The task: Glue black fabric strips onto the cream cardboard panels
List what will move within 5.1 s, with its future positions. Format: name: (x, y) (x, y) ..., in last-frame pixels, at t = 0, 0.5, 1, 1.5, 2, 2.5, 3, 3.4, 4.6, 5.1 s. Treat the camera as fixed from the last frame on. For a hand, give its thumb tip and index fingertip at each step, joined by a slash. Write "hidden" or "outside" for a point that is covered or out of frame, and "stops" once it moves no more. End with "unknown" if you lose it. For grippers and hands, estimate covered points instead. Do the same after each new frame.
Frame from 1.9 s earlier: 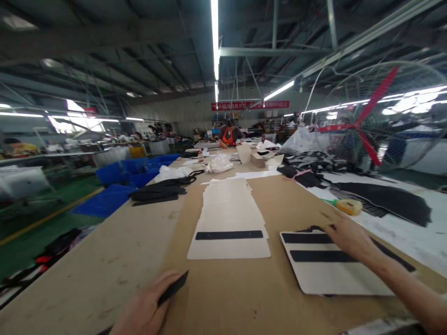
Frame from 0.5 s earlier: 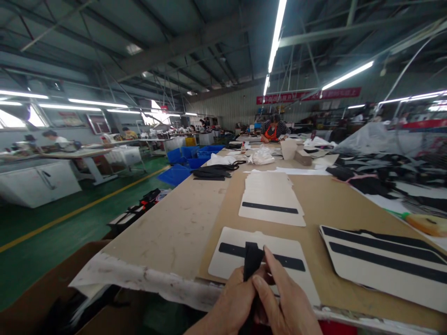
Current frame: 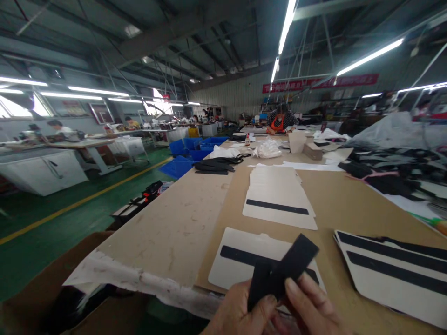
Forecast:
cream cardboard panel with black backing: (260, 258) (260, 258) (260, 258) (260, 258) (260, 258) (260, 258) (260, 258) (260, 258) (290, 225) (419, 279)
bunch of black fabric strips: (258, 293) (198, 266) (196, 263) (197, 265) (197, 263) (195, 261) (194, 260) (198, 252) hidden hidden
black fabric strip: (292, 268) (268, 241) (261, 243) (260, 242) (264, 239) (266, 243) (265, 243) (261, 241) hidden hidden
left hand: (281, 297)/(284, 326) (225, 267)/(232, 265) (225, 261)/(232, 254) (225, 267)/(232, 240) (222, 266)/(232, 240) (220, 264)/(231, 239) (219, 262)/(230, 240) (222, 249)/(242, 235) unknown
right hand: (294, 273)/(282, 270) (259, 234)/(257, 236) (245, 235)/(239, 238) (245, 234)/(241, 241) (286, 245)/(277, 234) (306, 248)/(306, 248) (308, 249)/(307, 246) (305, 258)/(278, 241) (335, 253)/(322, 246) unknown

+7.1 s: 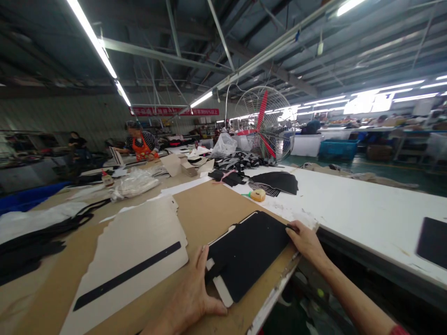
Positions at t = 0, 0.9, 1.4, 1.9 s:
left hand: (220, 310)/(203, 247) (230, 306)/(207, 249) (232, 298)/(210, 249) (231, 302)/(216, 252)
right hand: (289, 229)/(287, 229) (274, 214)/(273, 218) (265, 213)/(265, 215) (258, 214)/(257, 211)

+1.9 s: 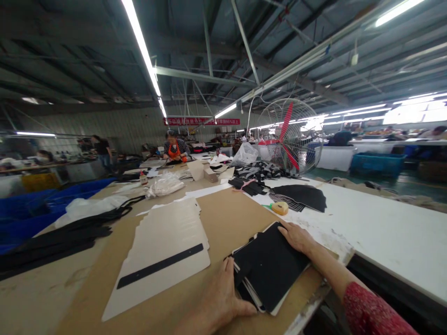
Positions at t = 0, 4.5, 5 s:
cream cardboard panel with black backing: (272, 262) hidden outside
bunch of black fabric strips: (239, 277) outside outside
stack of cream panels with black strips: (271, 271) hidden (207, 326)
left hand: (252, 315)/(236, 259) outside outside

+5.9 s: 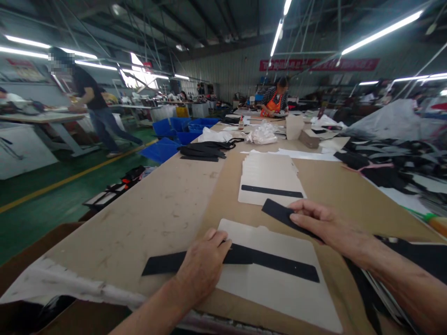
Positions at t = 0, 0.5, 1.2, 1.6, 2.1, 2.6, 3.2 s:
black fabric strip: (314, 233) (268, 239) (267, 240) (268, 238) (266, 238) (265, 237) (261, 235)
left hand: (217, 256)/(231, 249) (220, 260)/(230, 245) (219, 262)/(228, 230) (221, 261)/(227, 232) (218, 257)/(227, 232) (217, 256)/(227, 232) (220, 251)/(231, 226)
right hand: (288, 216)/(283, 212) (238, 226)/(234, 226) (237, 228)/(231, 228) (245, 230)/(240, 223) (303, 242)/(297, 235) (305, 240)/(301, 235) (308, 245)/(292, 241)

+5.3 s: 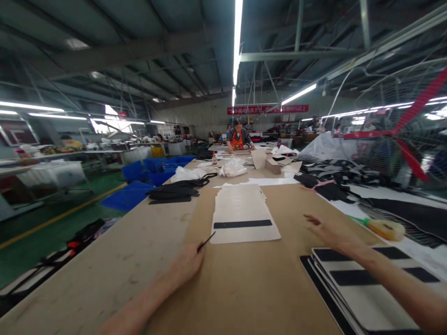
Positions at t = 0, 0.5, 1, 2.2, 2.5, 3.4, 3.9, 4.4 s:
cream cardboard panel with black backing: (244, 220) (242, 247) (243, 314) stops
bunch of black fabric strips: hidden hidden (189, 330) (241, 286) (239, 282) (237, 280) (239, 277) (237, 275)
right hand: (311, 224)/(306, 219) (276, 274)/(278, 273) (256, 313)/(255, 334) (205, 273)/(202, 275) (203, 271)/(200, 275) (204, 273)/(200, 273) (268, 273)/(265, 270) (268, 270)/(268, 268)

